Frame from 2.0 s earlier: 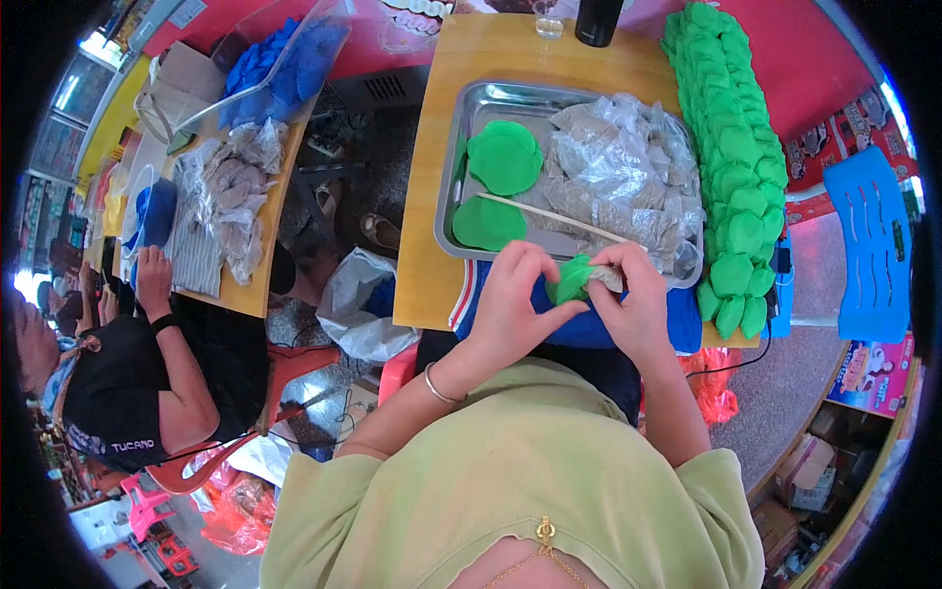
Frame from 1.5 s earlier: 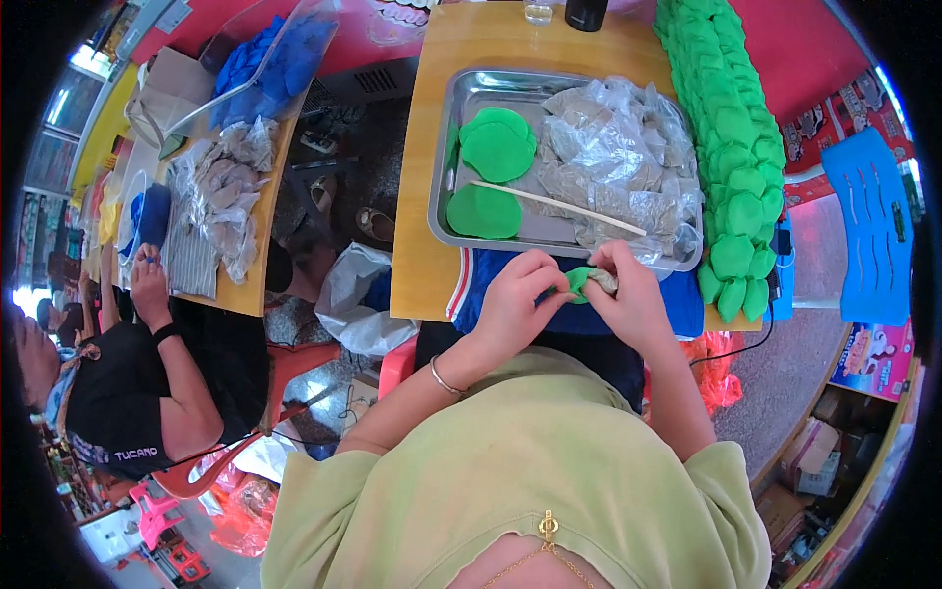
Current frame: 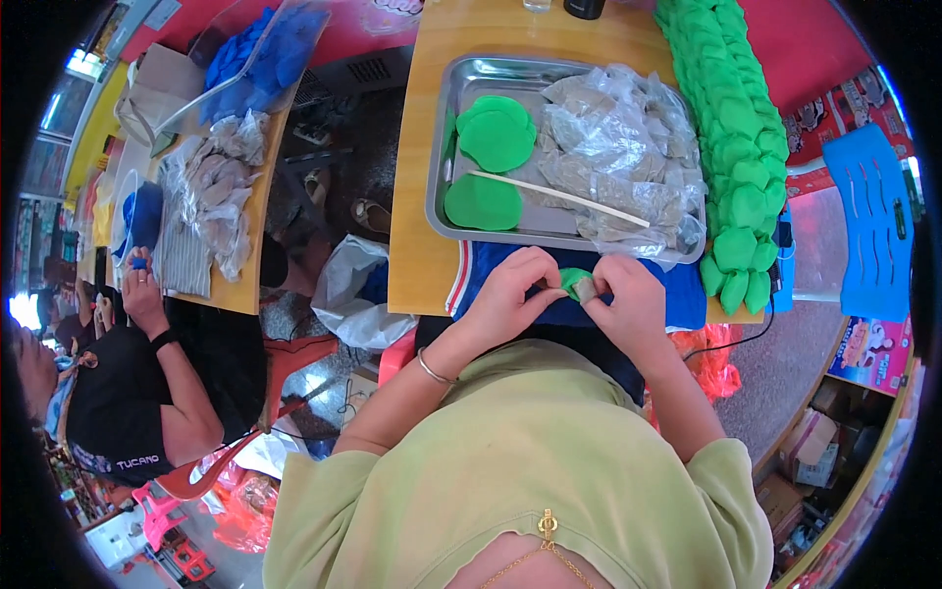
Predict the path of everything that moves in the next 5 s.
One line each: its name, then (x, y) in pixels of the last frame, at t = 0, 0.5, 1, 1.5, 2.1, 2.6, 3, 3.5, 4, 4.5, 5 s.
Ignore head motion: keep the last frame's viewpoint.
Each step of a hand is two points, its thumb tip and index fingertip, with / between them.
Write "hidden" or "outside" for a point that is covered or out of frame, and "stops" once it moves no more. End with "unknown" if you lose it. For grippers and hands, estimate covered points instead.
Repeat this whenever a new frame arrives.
green fabric pouch: (573, 281) (575, 284) (578, 279) (574, 287) (567, 288) (568, 297) (563, 314) (553, 349) (547, 338) (544, 271) (541, 223)
left hand: (563, 289)/(556, 282) (566, 288)/(557, 280) (561, 289)/(571, 280) (563, 302)/(562, 285) (555, 300)/(559, 286) (556, 307)/(561, 292) (561, 326)/(564, 308) (554, 357)/(564, 319) (549, 353)/(557, 318) (552, 293)/(535, 249) (449, 187)/(561, 167)
right hand: (595, 287)/(603, 276) (595, 285)/(599, 281) (596, 293)/(601, 278) (593, 299)/(597, 285) (591, 297)/(589, 290) (583, 305)/(589, 295) (583, 321)/(582, 309) (566, 366)/(570, 347) (566, 347)/(563, 332) (556, 273)/(565, 248) (573, 197)/(576, 196)

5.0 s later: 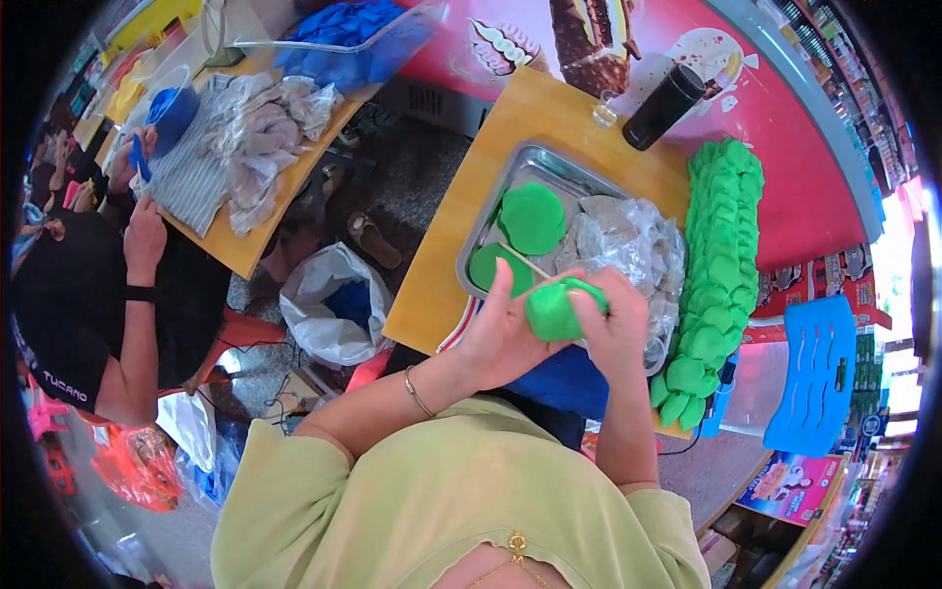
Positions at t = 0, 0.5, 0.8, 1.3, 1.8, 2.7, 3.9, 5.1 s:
green fabric pouch: (562, 309) (567, 291) (564, 287) (570, 305) (556, 322) (563, 311) (521, 299) (558, 297)
left hand: (501, 252)/(587, 271) (560, 301)/(574, 273) (555, 296)/(559, 271) (562, 302)/(562, 282) (557, 282)/(566, 272) (556, 294)/(583, 269) (523, 278)/(538, 272) (546, 285)/(554, 275)
right hand: (599, 300)/(596, 299) (585, 274)/(590, 272) (572, 298)/(592, 266) (566, 312)/(587, 272) (573, 359)/(587, 317) (540, 357)/(569, 301) (517, 341)/(548, 285) (580, 310)/(586, 304)

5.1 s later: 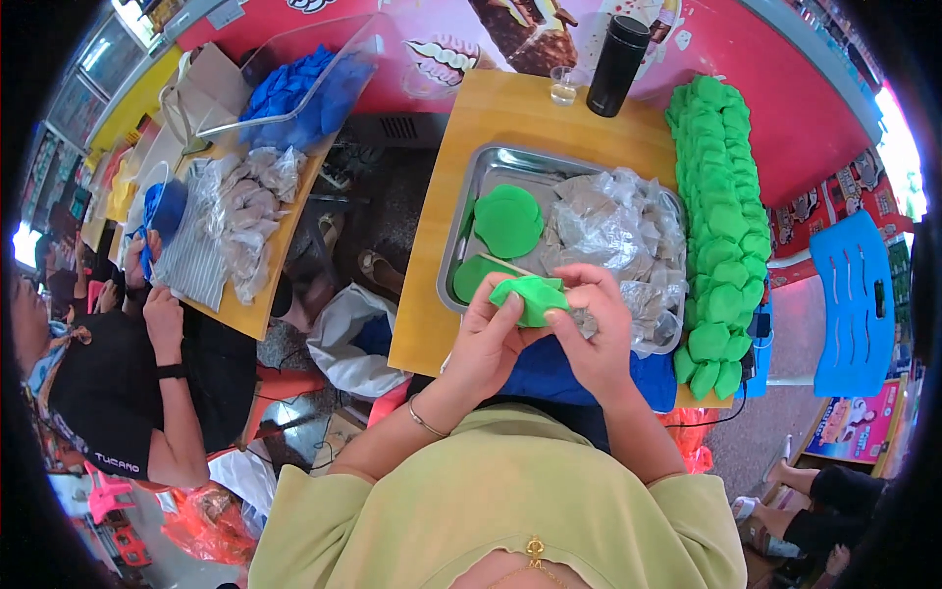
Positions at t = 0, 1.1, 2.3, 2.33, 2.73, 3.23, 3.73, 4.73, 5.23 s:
green fabric pouch: (531, 299) (581, 298) (556, 302) (552, 302) (540, 303) (528, 315) (566, 332) (738, 288) (739, 117)
left hand: (515, 290)/(524, 278) (524, 275)/(583, 280) (548, 310)/(554, 275) (547, 308)/(552, 274) (533, 303)/(541, 273) (535, 313)/(540, 294) (546, 347)/(552, 339) (548, 439)/(569, 431) (533, 394)/(553, 398)
right hand: (557, 307)/(562, 300) (592, 270)/(617, 273) (574, 322)/(576, 288) (571, 325)/(574, 291) (557, 335)/(563, 306) (555, 324)/(574, 306) (596, 329)/(601, 320) (756, 290)/(762, 285) (753, 120)/(757, 116)

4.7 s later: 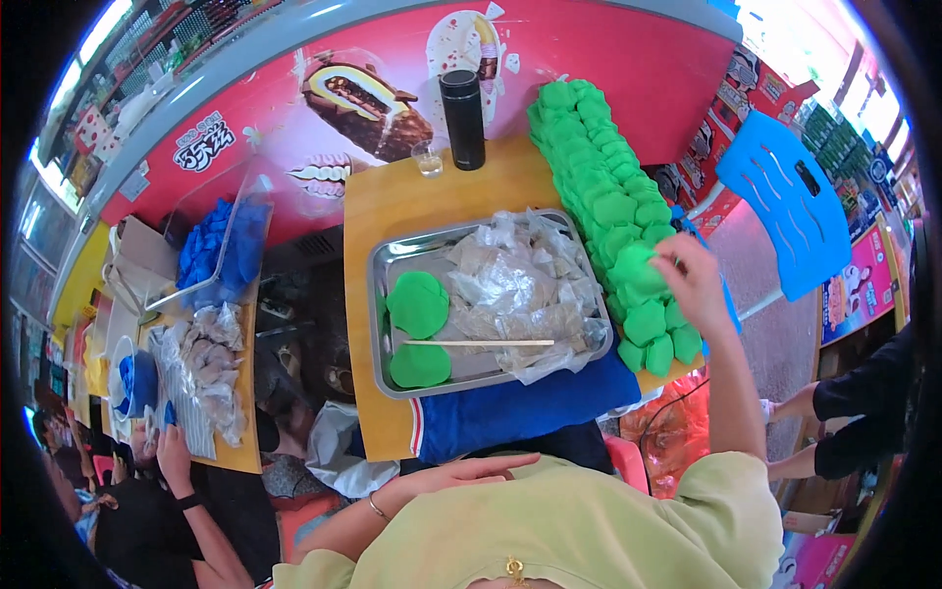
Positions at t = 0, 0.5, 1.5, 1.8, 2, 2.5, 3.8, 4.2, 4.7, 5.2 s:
green fabric pouch: (640, 268) (590, 109) (558, 96) (564, 89) hidden hidden hidden hidden hidden hidden
green fabric pouch: (418, 303) (418, 303) (418, 303) (418, 303) (418, 303) (418, 303) (419, 299) (426, 301) (459, 377) (453, 358)
left hand: (514, 477)/(538, 462) (486, 444)/(516, 439) (465, 424)/(506, 436) (505, 446)/(522, 444) (495, 451)/(508, 443) (478, 448)/(485, 440) (443, 325)/(432, 318) (418, 319)/(406, 321) (441, 369)/(426, 367) (473, 378)/(455, 370)
right hand: (658, 261)/(663, 252) (603, 104)/(606, 98) (574, 90)/(574, 82) (578, 83)/(577, 75) (573, 134)/(566, 117) (587, 435)/(568, 410) (492, 452)/(475, 435) (495, 432)/(476, 405) (482, 375)/(475, 343) (469, 372)/(471, 346)

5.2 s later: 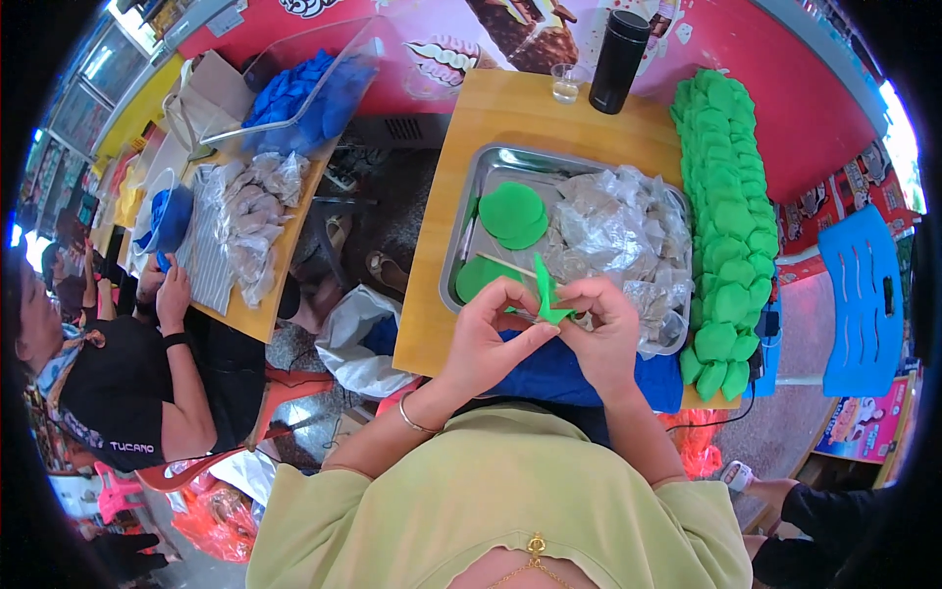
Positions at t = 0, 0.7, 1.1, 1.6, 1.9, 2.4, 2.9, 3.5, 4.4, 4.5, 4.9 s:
green fabric pouch: (546, 293) (542, 290) (544, 279) (548, 298) (529, 274) (542, 288) (536, 289) (549, 312) (533, 298) (534, 290) (532, 289)
left hand: (557, 323)/(541, 307) (540, 304)/(535, 295) (536, 294)/(537, 290) (552, 310)/(550, 303) (524, 278)/(521, 272) (551, 307)/(544, 299) (536, 285)/(529, 282) (541, 304)/(545, 300) (531, 303)/(527, 291) (537, 301)/(532, 288) (530, 296)/(520, 281)
right hand: (551, 314)/(567, 288) (545, 307)/(553, 301) (555, 294)/(569, 292) (558, 287)/(562, 278) (539, 297)/(538, 291) (564, 280)/(565, 269) (558, 294)/(563, 276) (566, 307)/(562, 290) (555, 291)/(561, 286) stops

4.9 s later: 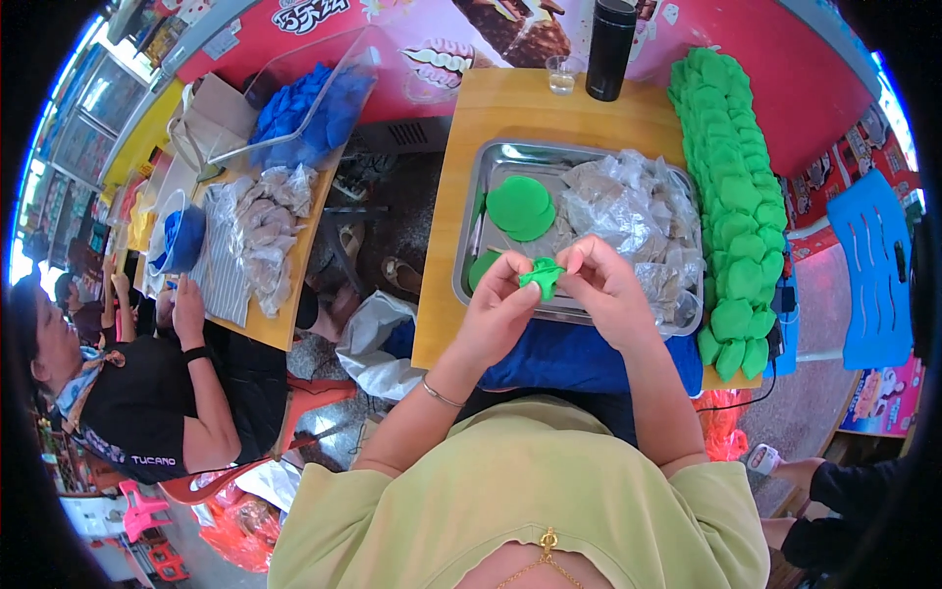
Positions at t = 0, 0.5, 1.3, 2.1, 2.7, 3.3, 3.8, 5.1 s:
green fabric pouch: (542, 277) (538, 270) (520, 258) (521, 291) (526, 276) (516, 263) (508, 256) (516, 276)
left hand: (541, 284)/(530, 270) (540, 276)/(525, 268) (494, 258)/(528, 246) (505, 282)/(529, 275) (494, 265)/(522, 252) (496, 266)/(511, 251) (488, 258)/(507, 233) (508, 277)/(516, 268)
right hand: (562, 274)/(575, 270) (559, 276)/(574, 271) (546, 256)/(548, 237) (538, 272)/(541, 262) (551, 250)/(549, 255) (542, 261)/(542, 250) (541, 258)/(545, 248) (537, 279)/(540, 273)

